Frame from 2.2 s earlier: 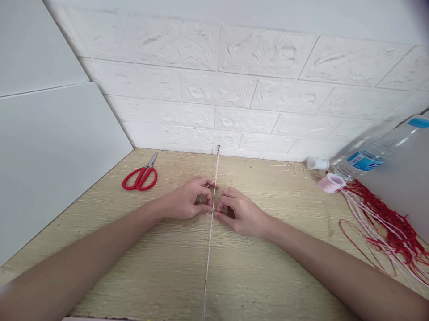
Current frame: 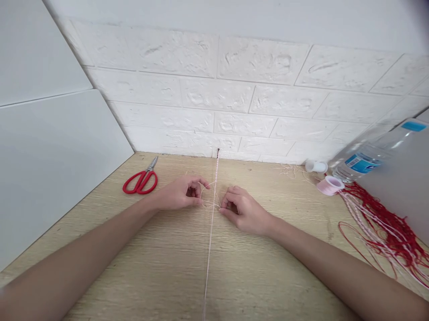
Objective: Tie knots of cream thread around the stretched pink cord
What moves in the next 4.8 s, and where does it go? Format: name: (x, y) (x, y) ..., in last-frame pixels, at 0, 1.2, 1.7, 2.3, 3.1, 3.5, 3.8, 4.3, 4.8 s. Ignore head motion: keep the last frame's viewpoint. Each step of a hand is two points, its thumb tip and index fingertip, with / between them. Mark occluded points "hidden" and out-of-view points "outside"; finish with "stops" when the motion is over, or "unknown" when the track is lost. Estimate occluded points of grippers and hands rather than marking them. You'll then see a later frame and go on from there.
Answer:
cream thread: (210, 198) (209, 191) (214, 191) (214, 192) (215, 191) (215, 193) (214, 189) stops
left hand: (204, 203)/(211, 191) (193, 172)/(193, 166) (208, 193)/(203, 193) (216, 204)/(215, 207) (213, 194)/(216, 194) (211, 192)/(208, 195) (206, 189)/(202, 193) (202, 186)/(197, 192) (199, 186)/(195, 191)
right hand: (223, 211)/(226, 212) (230, 197)/(234, 202) (230, 196)/(228, 197) (221, 191)/(219, 203) (218, 191)/(221, 201) (219, 191)/(222, 199) (223, 189)/(227, 197) (227, 186)/(230, 194) (227, 188)/(231, 194)

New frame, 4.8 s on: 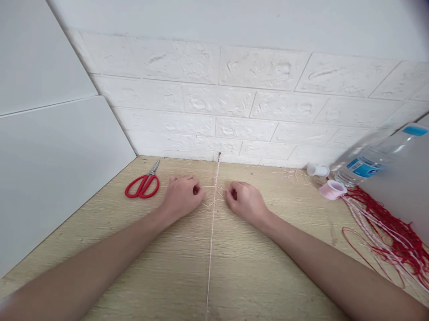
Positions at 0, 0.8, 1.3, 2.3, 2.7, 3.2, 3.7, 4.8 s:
cream thread: (215, 190) (217, 189) (219, 192) (216, 196) (216, 198) (221, 191) (216, 188) (219, 208)
left hand: (201, 189)/(197, 194) (198, 186)/(196, 189) (203, 189)/(197, 196) (209, 192)/(203, 198) (213, 191)/(207, 198) (204, 191)/(200, 197) (203, 194)/(199, 200) (205, 195)/(199, 200)
right hand: (229, 191)/(233, 198) (240, 174)/(242, 178) (241, 179)/(239, 176) (231, 181)/(237, 192) (216, 199)/(219, 205) (248, 170)/(248, 185) (230, 188)/(225, 182) (228, 201)/(232, 207)

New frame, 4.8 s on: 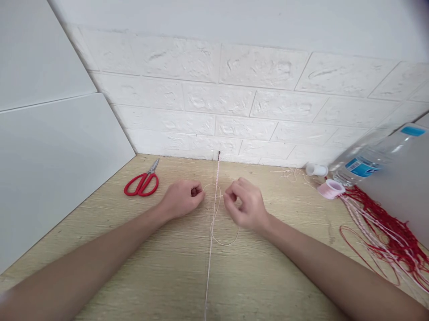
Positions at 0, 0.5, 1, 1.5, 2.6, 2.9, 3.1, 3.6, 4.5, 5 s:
cream thread: (219, 207) (218, 210) (218, 211) (219, 212) (217, 203) (215, 199) (212, 194) (209, 192) (211, 194) (215, 189)
left hand: (204, 194)/(199, 198) (211, 195)/(210, 196) (216, 199)/(210, 198) (214, 199)/(212, 198) (216, 202)/(213, 201) (209, 193)/(207, 194) (205, 182)/(203, 185) (197, 177)/(196, 184) (198, 174)/(191, 182) (209, 190)/(206, 183)
right hand: (227, 199)/(231, 206) (219, 198)/(221, 201) (217, 200)/(219, 203) (215, 204)/(217, 206) (216, 201)/(219, 202) (218, 200)/(222, 202) (218, 200)/(223, 201) (219, 199)/(222, 200) (232, 200)/(242, 200) (224, 193)/(230, 193)

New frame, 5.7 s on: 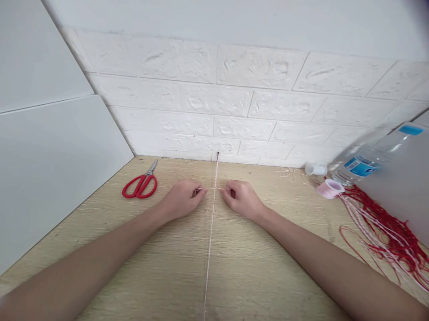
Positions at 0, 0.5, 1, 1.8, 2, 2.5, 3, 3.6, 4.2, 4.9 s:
cream thread: (214, 189) (214, 188) (213, 188) (215, 195) (215, 200) (223, 196) (217, 208) (218, 198) (216, 209) (217, 209)
left hand: (207, 191)/(194, 199) (205, 190)/(194, 198) (210, 195)/(196, 203) (214, 205)/(217, 202) (213, 203)/(221, 188) (208, 201)/(210, 202) (206, 210)/(204, 211) (213, 201)/(205, 208) (213, 199)/(205, 207) (213, 199)/(207, 205)
right hand: (225, 191)/(233, 199) (227, 191)/(234, 198) (227, 188)/(229, 190) (218, 204)/(221, 209) (223, 206)/(219, 208) (245, 193)/(241, 204) (224, 192)/(229, 197) (222, 199)/(223, 209) (224, 201)/(230, 210) (217, 199)/(219, 206)

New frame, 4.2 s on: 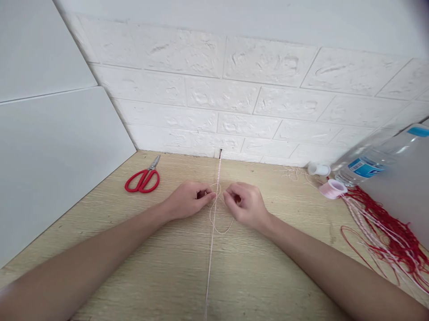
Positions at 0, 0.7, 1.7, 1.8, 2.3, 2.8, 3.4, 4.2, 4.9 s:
cream thread: (218, 205) (219, 206) (220, 206) (220, 206) (219, 202) (215, 200) (217, 191) (214, 190) (211, 189)
left hand: (215, 195)/(207, 203) (215, 195)/(209, 202) (215, 195)/(211, 201) (214, 195)/(211, 201) (213, 190)/(212, 195) (219, 195)/(219, 199) (213, 190)/(210, 192) (210, 181)/(206, 189) (198, 171)/(190, 171)
right hand: (226, 198)/(232, 207) (219, 196)/(221, 202) (222, 195)/(220, 200) (223, 195)/(220, 200) (223, 196)/(222, 199) (221, 193)/(220, 195) (223, 193)/(223, 196) stops

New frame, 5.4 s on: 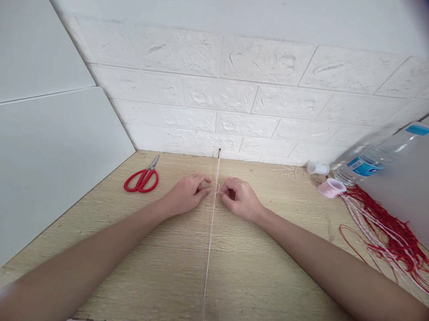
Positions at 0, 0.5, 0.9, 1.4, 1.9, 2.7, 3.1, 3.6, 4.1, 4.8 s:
left hand: (210, 188)/(211, 184) (206, 184)/(209, 182) (211, 191)/(208, 192) (205, 187)/(203, 187) (209, 187)/(200, 194) (207, 186)/(198, 196) (206, 186)/(197, 196) (212, 198)/(196, 203) (220, 216)/(211, 221) (209, 193)/(214, 193)
right hand: (224, 194)/(225, 198) (229, 197)/(234, 201) (222, 193)/(226, 193) (223, 192)/(220, 189) (222, 189)/(230, 197) (226, 188)/(233, 196) (226, 189)/(232, 197) (223, 186)/(227, 192) (215, 196)/(228, 206) (216, 196)/(225, 201)

